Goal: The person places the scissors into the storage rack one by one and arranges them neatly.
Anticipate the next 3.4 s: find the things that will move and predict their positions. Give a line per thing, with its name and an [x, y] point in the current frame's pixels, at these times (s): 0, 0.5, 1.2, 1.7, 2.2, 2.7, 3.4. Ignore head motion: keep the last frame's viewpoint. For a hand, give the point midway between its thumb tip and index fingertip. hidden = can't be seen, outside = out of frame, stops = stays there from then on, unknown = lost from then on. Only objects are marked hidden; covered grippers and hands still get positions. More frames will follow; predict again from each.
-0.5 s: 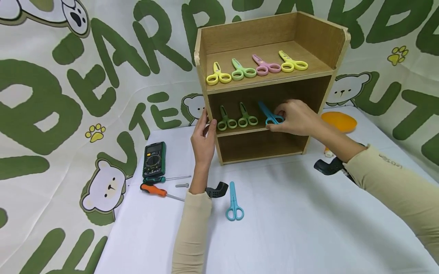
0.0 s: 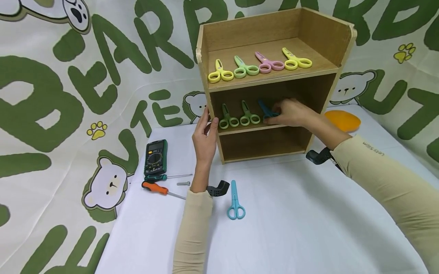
light blue scissors: [235, 202] [235, 202] [235, 202] [238, 205] [237, 204] [250, 198] [285, 133]
right hand: [267, 119] [266, 119] [241, 189] [242, 205] [239, 214] [252, 211] [285, 149]

